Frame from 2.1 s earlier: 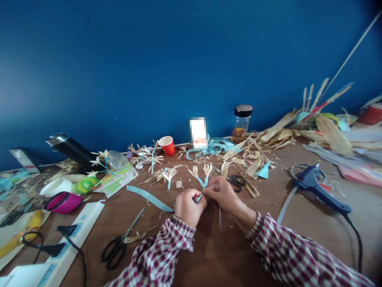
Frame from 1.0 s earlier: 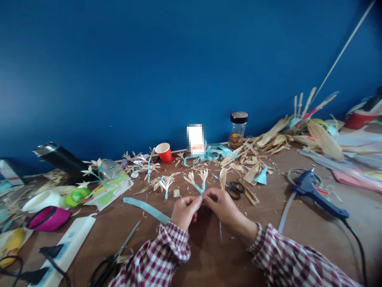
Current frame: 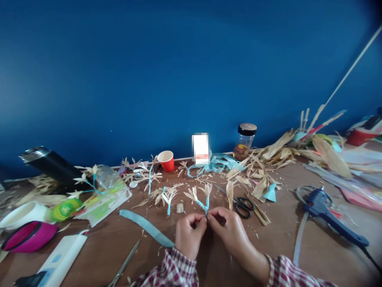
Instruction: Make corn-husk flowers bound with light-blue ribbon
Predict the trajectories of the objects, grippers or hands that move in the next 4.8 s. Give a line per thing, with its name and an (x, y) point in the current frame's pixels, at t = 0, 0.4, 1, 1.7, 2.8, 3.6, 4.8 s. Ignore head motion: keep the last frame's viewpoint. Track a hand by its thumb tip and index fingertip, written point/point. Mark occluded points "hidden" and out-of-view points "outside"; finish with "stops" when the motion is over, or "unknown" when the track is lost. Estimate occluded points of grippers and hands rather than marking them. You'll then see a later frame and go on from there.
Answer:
branched corn-husk flower sprig with blue-wrapped stems: (202, 201) (195, 198) (193, 202) (193, 204) (181, 198) stops
single corn-husk flower with short blue stem: (169, 199) (169, 199) (169, 199) (175, 195) (195, 197) (192, 200) hidden
long light-blue ribbon strip: (149, 227) (145, 226) (143, 229) (144, 227) (139, 225) stops
left hand: (206, 218)/(208, 222) (199, 213)/(202, 216) (197, 218)/(201, 222) (196, 222)/(200, 225) (190, 208)/(193, 211) (192, 211)/(195, 212) (192, 212)/(195, 216)

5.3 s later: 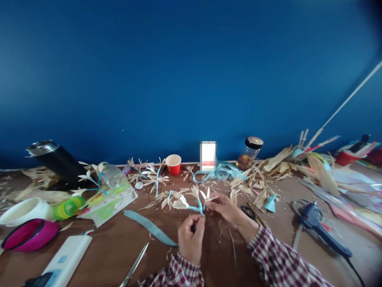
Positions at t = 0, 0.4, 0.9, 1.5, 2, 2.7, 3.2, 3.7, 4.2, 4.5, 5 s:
branched corn-husk flower sprig with blue-wrapped stems: (195, 204) (195, 205) (194, 209) (195, 208) (196, 209) (197, 214) (199, 213) (198, 215) (197, 217) (196, 212) (199, 214)
single corn-husk flower with short blue stem: (206, 199) (209, 201) (209, 204) (210, 205) (211, 207) (212, 209) (215, 210) (215, 216) (214, 222) (211, 212) (214, 215)
left hand: (204, 218)/(204, 221) (203, 217)/(204, 219) (206, 216)/(206, 223) (205, 218)/(206, 221) (205, 220)/(207, 220) (208, 222)/(210, 226) (209, 222)/(210, 226) (208, 223)/(212, 224) (207, 223)/(211, 223) (205, 218)/(208, 219) (208, 223)/(210, 222)
right hand: (206, 203)/(207, 205) (207, 206)/(209, 209) (207, 209)/(209, 211) (209, 209)/(209, 213) (207, 213)/(208, 217) (208, 219)/(210, 221) (212, 219)/(211, 222) (213, 223)/(213, 224) (215, 225)/(210, 224) (211, 217)/(205, 217) (210, 223)/(209, 225)

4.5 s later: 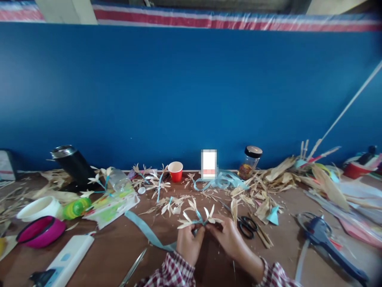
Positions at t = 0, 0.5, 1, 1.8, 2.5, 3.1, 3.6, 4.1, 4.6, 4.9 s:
single corn-husk flower with short blue stem: (209, 218) (212, 222) (214, 222) (215, 219) (215, 221) (215, 221) (214, 218) stops
right hand: (209, 224)/(203, 223) (208, 230)/(207, 232) (210, 228)/(208, 231) (212, 226)/(210, 233) (212, 225)/(211, 230) (211, 227)/(208, 228) (212, 229)/(207, 228) (211, 229)/(208, 230) (213, 226)/(211, 228) (211, 228)/(211, 231)

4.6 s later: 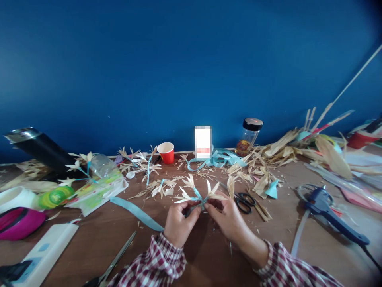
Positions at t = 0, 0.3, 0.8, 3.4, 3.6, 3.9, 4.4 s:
left hand: (201, 208)/(203, 206) (197, 204)/(200, 205) (192, 201)/(195, 197) (201, 206)/(200, 206) (201, 206)/(200, 207) (200, 205)/(200, 205) (202, 206)/(204, 206)

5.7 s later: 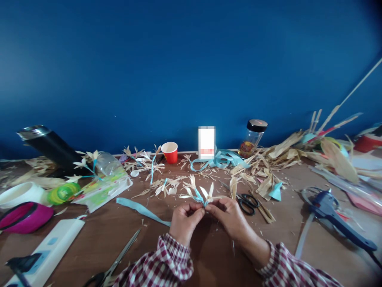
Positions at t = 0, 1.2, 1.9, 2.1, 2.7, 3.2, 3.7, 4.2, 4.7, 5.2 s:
branched corn-husk flower sprig with blue-wrapped stems: (195, 194) (195, 193) (195, 195) (195, 195) (194, 194) (193, 196) (192, 192) (194, 193) (195, 198) (181, 187)
single corn-husk flower with short blue stem: (209, 196) (207, 194) (206, 195) (207, 195) (207, 194) (208, 195) (208, 196) (210, 198) (212, 197) (194, 184)
left hand: (204, 209)/(203, 209) (204, 206)/(204, 211) (204, 205)/(204, 205) (204, 205)/(205, 207) (203, 203)/(204, 208) (205, 206)/(202, 208) (202, 204)/(202, 208) (206, 207)/(204, 214) (206, 209)/(206, 211) (192, 195)/(191, 200)
right hand: (205, 206)/(204, 209) (207, 205)/(211, 202) (209, 206)/(214, 201) (208, 207)/(214, 202) (208, 205)/(213, 202) (209, 205)/(215, 204) (206, 209)/(203, 206) (207, 208)/(204, 209) (208, 207)/(206, 214) (199, 225)/(196, 225)

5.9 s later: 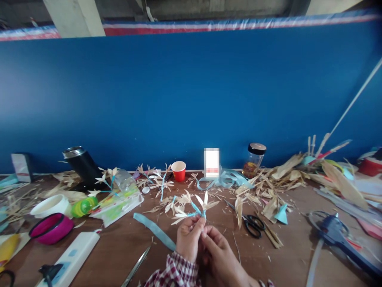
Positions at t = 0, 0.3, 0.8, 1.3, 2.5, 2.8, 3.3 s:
branched corn-husk flower sprig with blue-wrapped stems: (192, 210) (189, 210) (181, 206) (181, 202) (205, 215) stops
single corn-husk flower with short blue stem: (205, 205) (201, 202) (191, 197) (192, 195) (221, 212) stops
long light-blue ribbon strip: (157, 230) (162, 233) (203, 245) (203, 259) outside outside (218, 284)
left hand: (204, 217)/(203, 223) (202, 215)/(201, 223) (195, 210)/(192, 212) (195, 208)/(190, 210) (218, 227)/(217, 228) (221, 232)/(222, 227) (217, 233)/(217, 231)
right hand: (202, 230)/(202, 235) (204, 233)/(203, 235) (207, 271)/(202, 280) outside (221, 227)/(220, 235) (223, 226)/(222, 235) (219, 229)/(223, 240)

